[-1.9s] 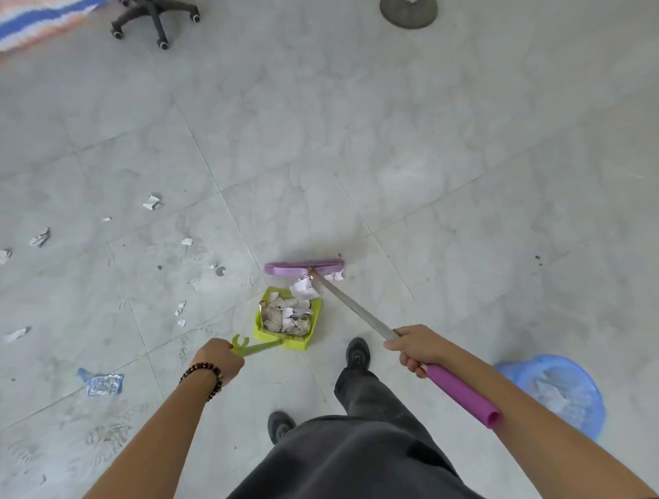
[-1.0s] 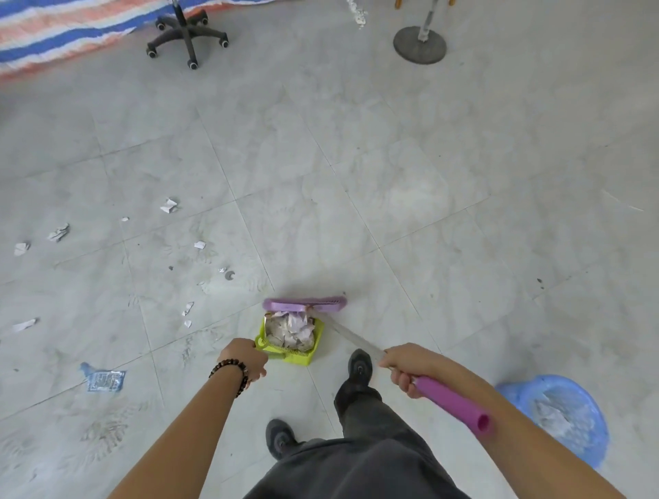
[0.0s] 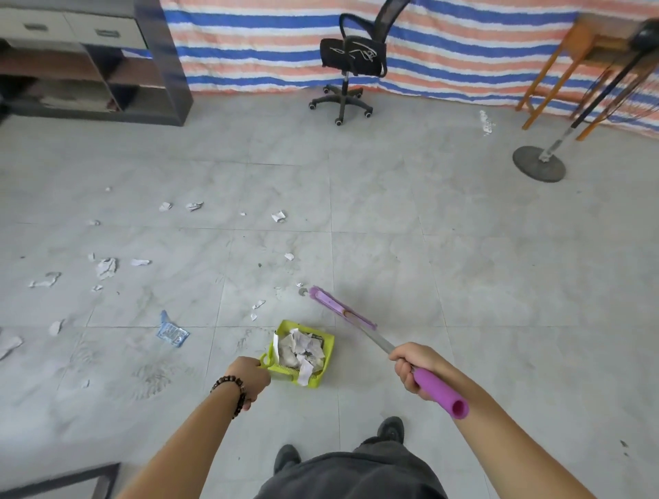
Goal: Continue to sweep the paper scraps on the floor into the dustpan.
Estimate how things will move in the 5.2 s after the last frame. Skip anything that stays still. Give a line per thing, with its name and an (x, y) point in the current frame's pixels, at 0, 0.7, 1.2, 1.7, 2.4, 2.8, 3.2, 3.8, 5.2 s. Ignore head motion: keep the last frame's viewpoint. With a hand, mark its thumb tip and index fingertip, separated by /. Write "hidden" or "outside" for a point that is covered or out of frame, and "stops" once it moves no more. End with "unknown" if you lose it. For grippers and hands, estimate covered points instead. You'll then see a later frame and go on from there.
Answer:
purple broom: (371, 333) (320, 371) (305, 313) (293, 243) (289, 267) (300, 330) (292, 313) (263, 325) (247, 335)
lime green long-handled dustpan: (300, 355) (244, 386) (236, 364) (250, 318) (234, 307) (218, 336) (201, 354) (199, 354) (184, 370)
pile of crumpled paper scraps: (302, 350) (244, 383) (236, 359) (250, 314) (233, 304) (218, 332) (201, 350) (199, 350) (185, 365)
small white paper scrap: (305, 372) (248, 405) (245, 380) (257, 339) (243, 329) (228, 354) (206, 375) (203, 375) (196, 393)
left hand: (255, 377)/(256, 380) (209, 402)/(210, 403) (198, 388)/(196, 385) (210, 364)/(217, 364) (203, 357)/(214, 352) (198, 365)/(200, 367) (155, 373)/(157, 372) (150, 376)/(159, 378) (139, 396)/(140, 398)
right hand: (392, 361)/(393, 362) (350, 382)/(349, 383) (324, 345)/(323, 341) (306, 267)/(304, 268) (315, 288)/(307, 294) (336, 353)/(333, 359) (315, 337)/(313, 348) (284, 343)/(285, 342) (267, 368)/(264, 364)

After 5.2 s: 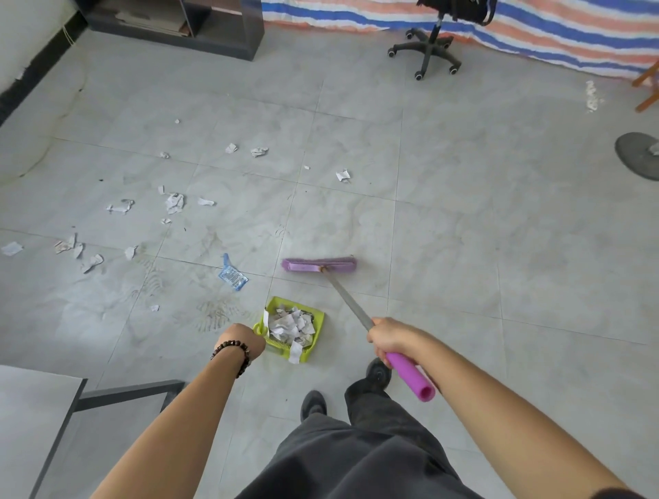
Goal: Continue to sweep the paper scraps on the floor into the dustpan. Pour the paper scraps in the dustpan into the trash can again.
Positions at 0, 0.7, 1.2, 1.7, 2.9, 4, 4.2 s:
purple broom: (356, 309) (375, 358) (486, 473) outside outside outside outside
lime green long-handled dustpan: (290, 330) (290, 355) (402, 389) outside outside outside outside
pile of crumpled paper scraps: (291, 325) (291, 345) (394, 373) outside outside outside outside
small white paper scrap: (295, 352) (297, 361) (360, 370) (486, 488) outside stops
left hand: (250, 346)/(252, 350) (263, 382)/(265, 379) (367, 402)/(372, 399) outside outside outside outside
right hand: (379, 347)/(371, 340) (388, 383)/(392, 387) outside outside outside outside outside

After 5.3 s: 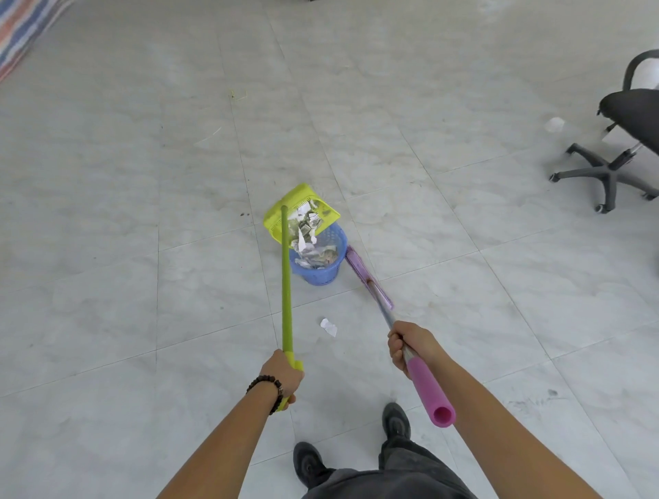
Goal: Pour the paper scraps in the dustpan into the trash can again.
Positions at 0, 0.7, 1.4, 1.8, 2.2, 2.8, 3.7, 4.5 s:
purple broom: (389, 317) (386, 316) (383, 318) (387, 324) (394, 325) (373, 351) (355, 357) (359, 343)
lime green long-handled dustpan: (300, 219) (308, 223) (301, 222) (296, 228) (295, 230) (227, 283) (301, 370) (282, 370)
pile of crumpled paper scraps: (307, 228) (317, 257) stops
left hand: (298, 367)/(292, 366) (300, 380)/(294, 380) (295, 387)/(290, 390) (294, 387)/(289, 387) (302, 378)/(297, 377) (285, 401)/(283, 405) (296, 419)/(295, 423) (280, 394)/(279, 399)
right hand: (390, 336)/(394, 336) (391, 340)/(396, 338) (386, 337)/(389, 337) (389, 347)/(392, 346) (398, 357)/(400, 357) (379, 377)/(380, 375) (363, 385)/(362, 383) (372, 365)/(369, 362)

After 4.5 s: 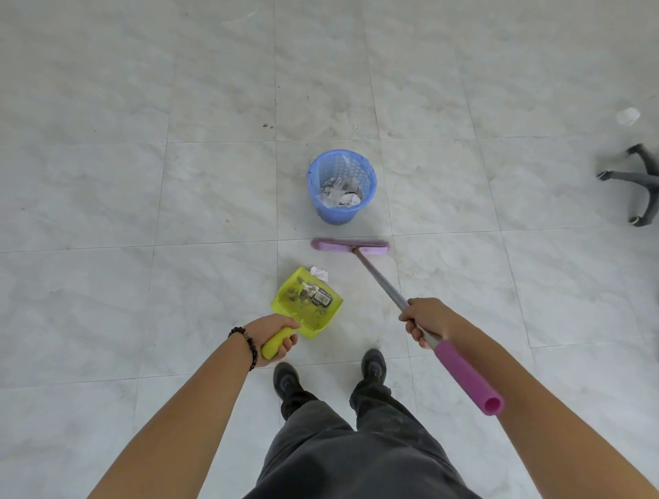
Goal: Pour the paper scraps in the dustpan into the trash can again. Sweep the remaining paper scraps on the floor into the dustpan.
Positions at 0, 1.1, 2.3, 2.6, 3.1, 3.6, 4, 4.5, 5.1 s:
purple broom: (396, 297) (382, 312) (423, 315) (435, 306) (445, 292) (445, 283) (447, 293) (442, 299) (309, 346)
lime green long-handled dustpan: (307, 303) (302, 327) (297, 240) (295, 160) (363, 173) (364, 157) (372, 172) (323, 148) (173, 404)
small white paper scrap: (319, 274) (305, 289) (265, 176) (252, 141) hidden hidden hidden hidden hidden
left hand: (301, 326)/(298, 330) (277, 359)/(275, 356) (322, 296)/(315, 296) (335, 314)/(328, 305) (321, 334)/(326, 320) (310, 326)/(299, 300) (317, 322)/(321, 310) (344, 279)/(343, 282) (215, 452)/(205, 466)
right hand: (404, 322)/(404, 319) (390, 343)/(388, 341) (429, 326)/(436, 320) (437, 323)/(438, 316) (439, 310)/(444, 307) (436, 306)/(439, 303) (441, 312)/(446, 312) (432, 322)/(437, 322) (325, 364)/(325, 366)

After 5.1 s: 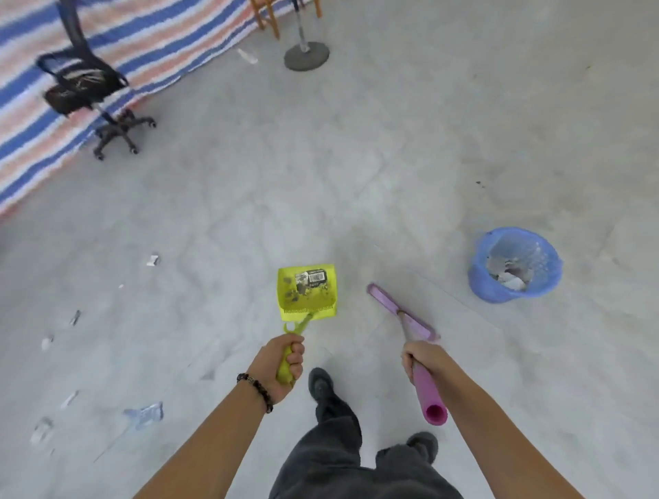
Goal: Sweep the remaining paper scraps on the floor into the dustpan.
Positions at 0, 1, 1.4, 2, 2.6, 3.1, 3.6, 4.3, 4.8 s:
purple broom: (409, 337) (74, 329) outside outside outside outside outside outside outside
lime green long-handled dustpan: (307, 293) (36, 424) outside outside outside outside outside outside outside
blue plastic wrapper: (145, 415) (145, 415) (145, 415) (145, 415) (145, 415) (145, 415) outside outside outside
left hand: (303, 343)/(295, 343) (69, 421)/(55, 427) (21, 443)/(11, 443) outside outside outside (40, 428)/(23, 434) outside outside
right hand: (409, 362)/(411, 361) (107, 328)/(100, 327) (24, 337)/(16, 339) outside outside outside (19, 328)/(23, 337) outside outside

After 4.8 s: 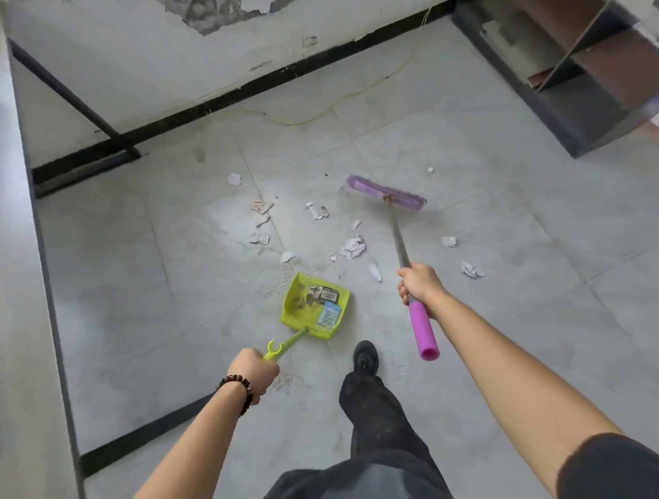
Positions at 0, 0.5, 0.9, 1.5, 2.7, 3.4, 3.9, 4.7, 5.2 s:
purple broom: (402, 250) (392, 262) (374, 304) (369, 298) (300, 235) (260, 310) (229, 280) (217, 141) (226, 197)
lime green long-handled dustpan: (315, 307) (315, 278) (295, 289) (292, 298) (219, 292) (202, 296) (176, 310) (189, 207) (173, 227)
blue plastic wrapper: (328, 315) (327, 286) (309, 298) (304, 307) (236, 296) (218, 300) (191, 312) (203, 207) (188, 226)
large crumpled paper scrap: (353, 247) (353, 247) (322, 255) (322, 262) (227, 295) (212, 300) (188, 313) (186, 207) (176, 232)
cluster of torn paper scraps: (262, 221) (262, 221) (262, 221) (262, 221) (262, 221) (262, 221) (262, 221) (262, 221) (184, 187)
left hand: (264, 373)/(267, 370) (263, 333)/(263, 328) (256, 331)/(257, 324) (246, 329)/(255, 329) (176, 349)/(186, 346) (170, 327)/(178, 322) (146, 343)/(154, 340) (153, 272)/(170, 259) (143, 272)/(160, 268)
right hand: (400, 273)/(396, 274) (402, 295)/(395, 293) (384, 334)/(379, 332) (369, 331)/(363, 327) (299, 259)/(297, 258) (274, 335)/(271, 327) (240, 300)/(240, 300) (233, 150)/(230, 156) (248, 211)/(244, 211)

